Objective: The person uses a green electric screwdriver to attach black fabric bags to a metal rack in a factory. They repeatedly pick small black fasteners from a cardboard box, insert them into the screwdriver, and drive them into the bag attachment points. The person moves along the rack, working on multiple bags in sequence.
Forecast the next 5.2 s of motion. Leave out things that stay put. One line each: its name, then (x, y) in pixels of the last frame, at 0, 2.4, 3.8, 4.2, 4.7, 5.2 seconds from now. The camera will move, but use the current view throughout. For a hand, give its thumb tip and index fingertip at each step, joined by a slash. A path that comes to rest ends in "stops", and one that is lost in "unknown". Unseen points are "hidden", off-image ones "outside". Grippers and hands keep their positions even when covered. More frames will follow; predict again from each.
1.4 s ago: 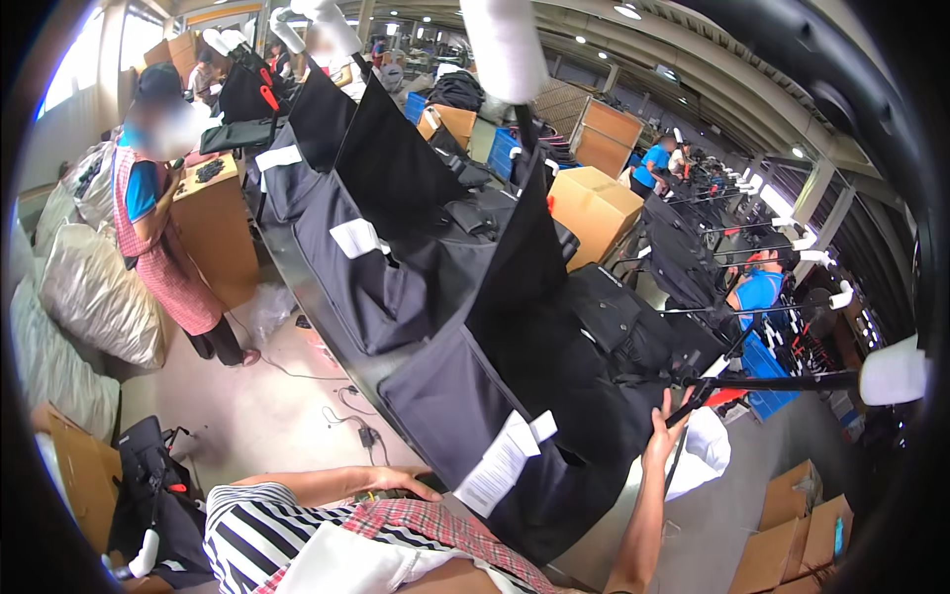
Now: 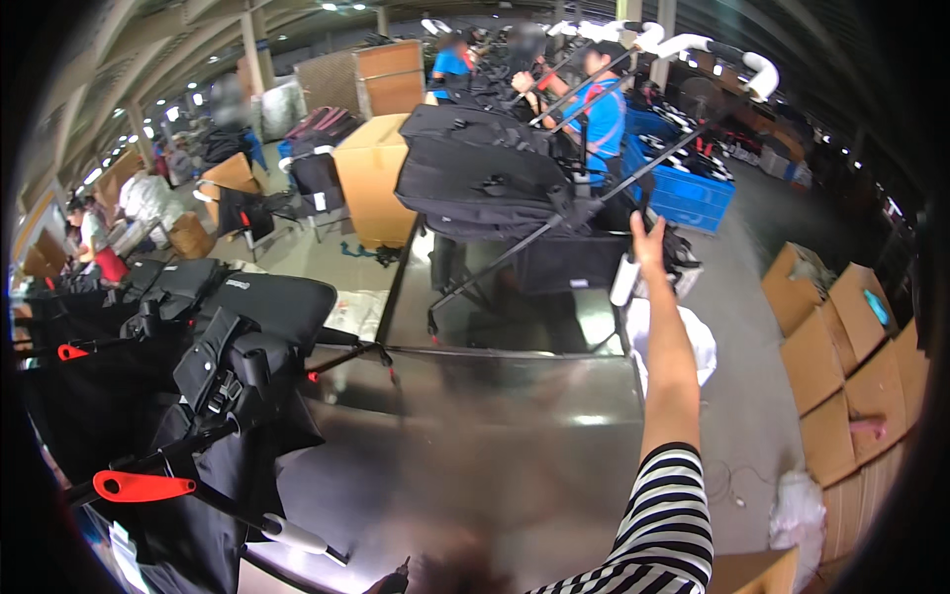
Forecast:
green electric screwdriver: (389, 584) (147, 586) hidden hidden hidden hidden
metal trolley with black fabric bag: (512, 193) outside outside stops
black fabric bag with white label: (193, 423) (227, 453) (114, 330) (151, 333) (175, 339) (139, 338)

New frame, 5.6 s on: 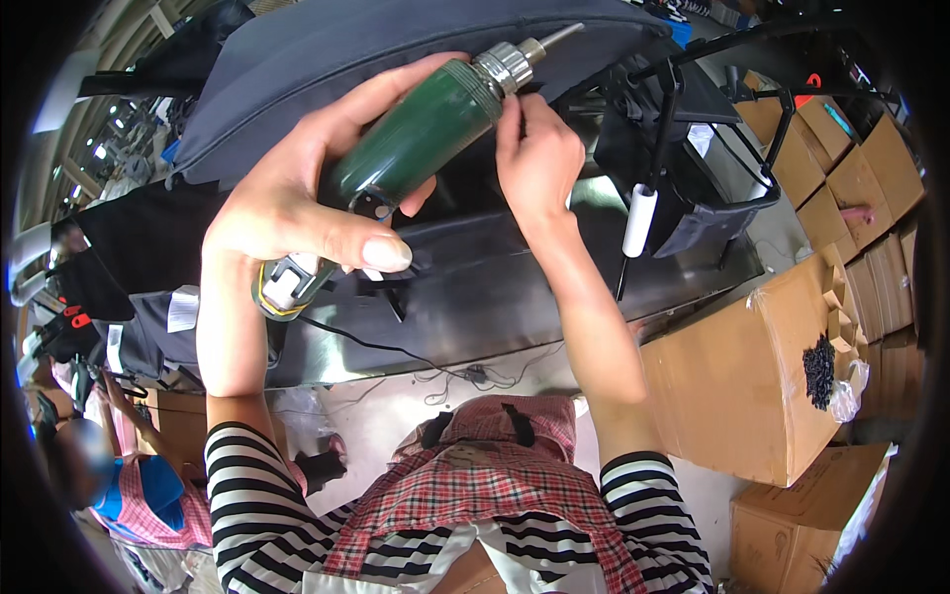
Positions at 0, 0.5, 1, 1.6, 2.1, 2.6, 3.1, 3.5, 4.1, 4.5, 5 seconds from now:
green electric screwdriver: (416, 137) (419, 123) (418, 107) (421, 89) (435, 136) (580, 264) (651, 362) (639, 339) (583, 296) (631, 284) (631, 284)
black fabric bag with white label: (349, 67) (349, 57) (362, 39) (365, 31) (388, 71) (414, 155) (450, 200) stops
left hand: (411, 258)/(439, 75) (413, 235)/(462, 64) (412, 218)/(462, 49) (428, 181)/(468, 29) (440, 259)/(479, 76) (467, 413)/(495, 213) (609, 391)/(579, 341) (591, 351)/(574, 335) (557, 277)/(541, 236) (576, 353)/(582, 322) (688, 404)/(698, 372)
right hand: (508, 101)/(514, 120) (514, 98)/(523, 114) (510, 92)/(516, 97) (524, 87)/(550, 72) (540, 135)/(548, 120) (688, 208)/(694, 212) (669, 290)/(669, 280) (664, 335)/(666, 326) (719, 433)/(721, 428) (841, 385)/(849, 382) (829, 380)/(852, 381)

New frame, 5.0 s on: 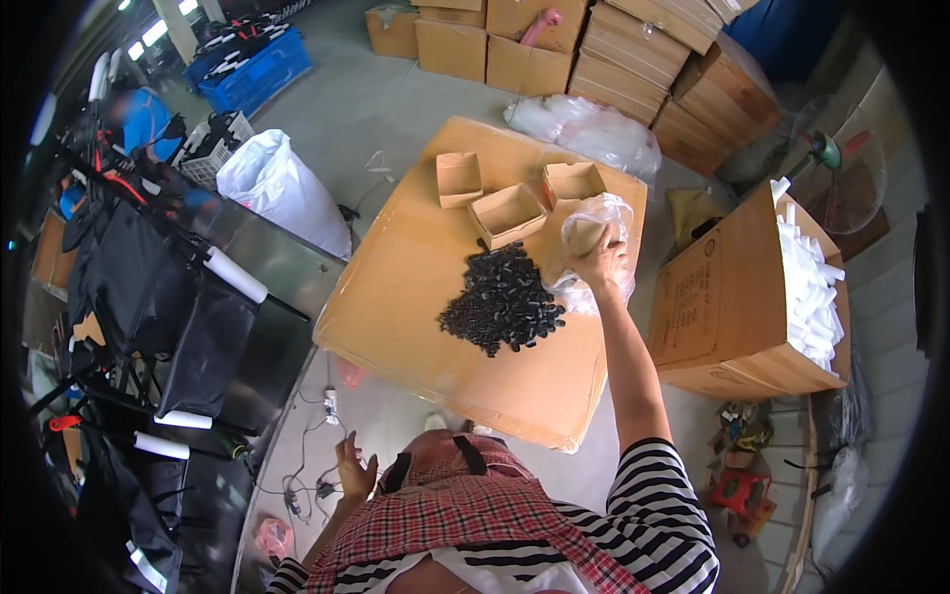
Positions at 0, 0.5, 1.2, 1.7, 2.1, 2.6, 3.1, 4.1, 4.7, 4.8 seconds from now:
small square cardboard tray: (459, 178) (459, 178) (459, 178) (459, 178) (459, 178) (459, 178) (459, 179) (559, 187) (605, 197) (609, 197)
small rectangular cardboard tray: (508, 215) (508, 215) (508, 215) (508, 215) (508, 215) (508, 215) (508, 215) (508, 215) (512, 201) (537, 184)
small cardboard tray with flaps: (573, 183) (573, 183) (573, 183) (573, 183) (573, 183) (573, 183) (579, 196) (563, 200) (611, 201) (614, 200)
small plain cardboard box: (589, 238) (592, 256) (595, 271) (584, 261) (485, 254) (393, 312) (402, 317) stops
clear plastic bag: (597, 252) (592, 267) (588, 273) (583, 285) (585, 271) stops
left hand: (373, 460)/(353, 433) (445, 369)/(440, 333) (592, 262)/(573, 246) (571, 242)/(554, 233) (453, 243)/(461, 232) (393, 297)/(399, 287) (442, 194)/(425, 191) (548, 171)/(543, 168) (502, 188)/(498, 185) (522, 172)/(522, 164)
right hand: (567, 260)/(611, 223) (569, 287)/(619, 245) (573, 304)/(619, 260) (624, 257)/(608, 256) (606, 259)/(613, 250) (601, 205)/(608, 193) (596, 200)/(610, 192) (595, 193)/(588, 195) (631, 208)/(626, 218) (633, 209)/(628, 217)

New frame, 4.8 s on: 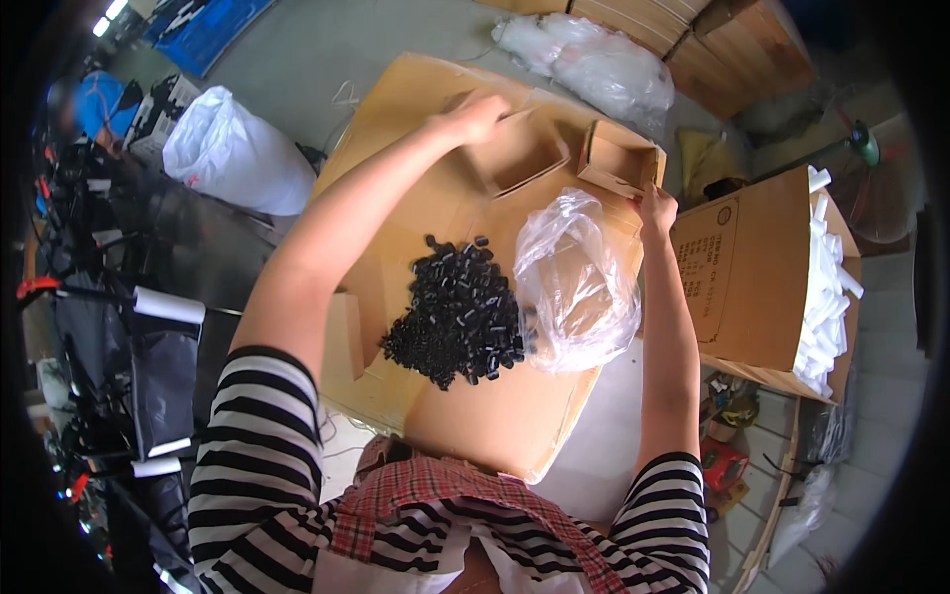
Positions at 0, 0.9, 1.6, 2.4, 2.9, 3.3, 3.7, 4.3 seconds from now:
small rectangular cardboard tray: (515, 151) (529, 128) stops
small cardboard tray with flaps: (622, 163) (599, 158) (599, 158) (599, 158) (599, 158) (599, 158) hidden hidden
small plain cardboard box: (343, 337) (327, 327) (303, 348) (520, 221) (572, 283) (552, 232) stops
clear plastic bag: (576, 282) (576, 282) (576, 282) (576, 282) (576, 297) (569, 235) (472, 319) (472, 319)
left hand: (497, 130)/(497, 118) (345, 387)/(327, 346) (324, 403)/(308, 361) (495, 257)/(509, 233) (518, 279)/(547, 260) (359, 476)/(345, 456) unknown
right hand: (646, 180)/(638, 188) (342, 352)/(360, 304) (341, 355)/(341, 311) (488, 384)/(506, 352) (548, 355)/(569, 325) (577, 283)/(592, 258) (349, 371)/(331, 346) (242, 436)/(224, 419)

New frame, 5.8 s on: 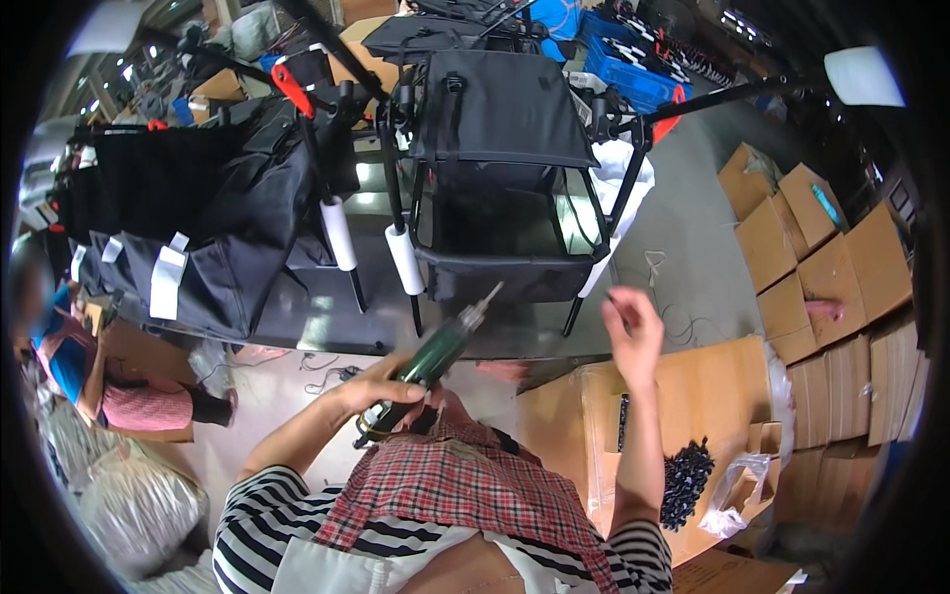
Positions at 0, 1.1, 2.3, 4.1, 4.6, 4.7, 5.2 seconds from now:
green electric screwdriver: (425, 365) (343, 314) (317, 214) (237, 268) (267, 264) (267, 262) (281, 236)
metal trolley with black fabric bag: (502, 171) (502, 171) (502, 171) (523, 252) (478, 211) (467, 211) (459, 202)
small black fastener: (609, 296) (422, 199) (330, 98) (210, 94) (267, 97) (270, 103) (296, 88)
left hand: (416, 400)/(443, 368) (302, 343)/(389, 265) (298, 235)/(338, 177) (213, 341)/(239, 225) (250, 314)/(261, 204) (250, 313)/(263, 203) (259, 290)/(285, 185)
right hand: (607, 307)/(613, 299) (430, 212)/(418, 182) (441, 179)/(444, 197) (502, 312)/(520, 277) (411, 2)/outside (388, 35)/(396, 17) (350, 63)/(337, 24)

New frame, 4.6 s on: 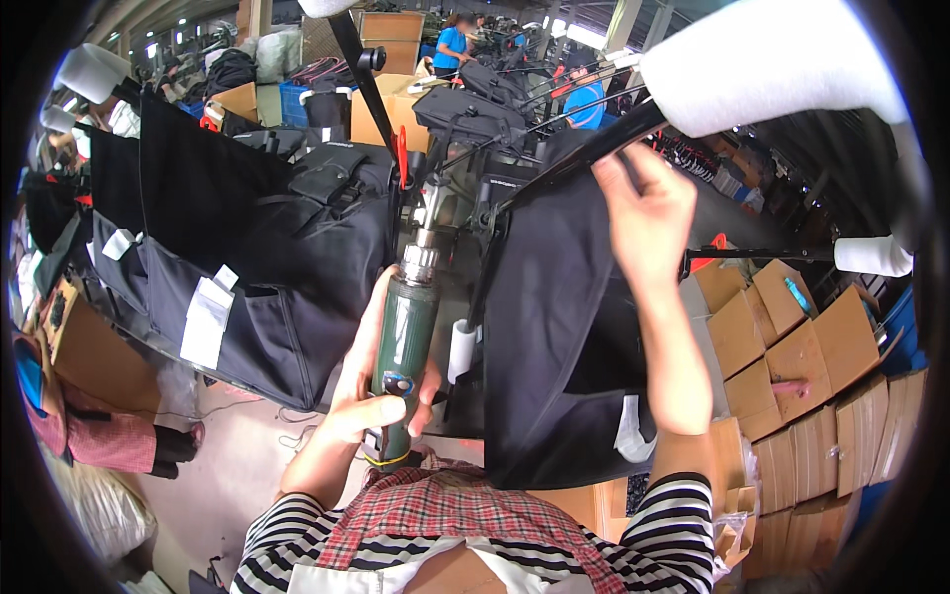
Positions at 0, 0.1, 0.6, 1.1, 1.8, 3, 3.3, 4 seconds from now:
green electric screwdriver: (404, 349) (405, 348) (425, 323) (469, 336) (530, 350) (508, 424) (522, 410) (565, 438)
metal trolley with black fabric bag: (564, 319) (559, 319) (564, 312) (573, 319) (598, 322) (570, 335) stops
small black fastener: (441, 175) (440, 181) (466, 177) (550, 186) (611, 189) hidden hidden hidden
small black fastener: hidden hidden hidden hidden hidden hidden (645, 484) (725, 379)
left hand: (405, 404)/(386, 279) (405, 403)/(388, 278) (423, 382)/(412, 265) (461, 423)/(464, 272) (527, 438)/(525, 280) (440, 466)/(510, 490) (477, 468)/(529, 455) (528, 507)/(572, 376)
right hand: (606, 151)/(609, 140) (594, 179)/(593, 159) (573, 198)/(571, 155) (590, 170)/(595, 148) (626, 192)/(604, 146) (690, 430)/(689, 424) (640, 483)/(647, 484) (713, 387)/(718, 389)

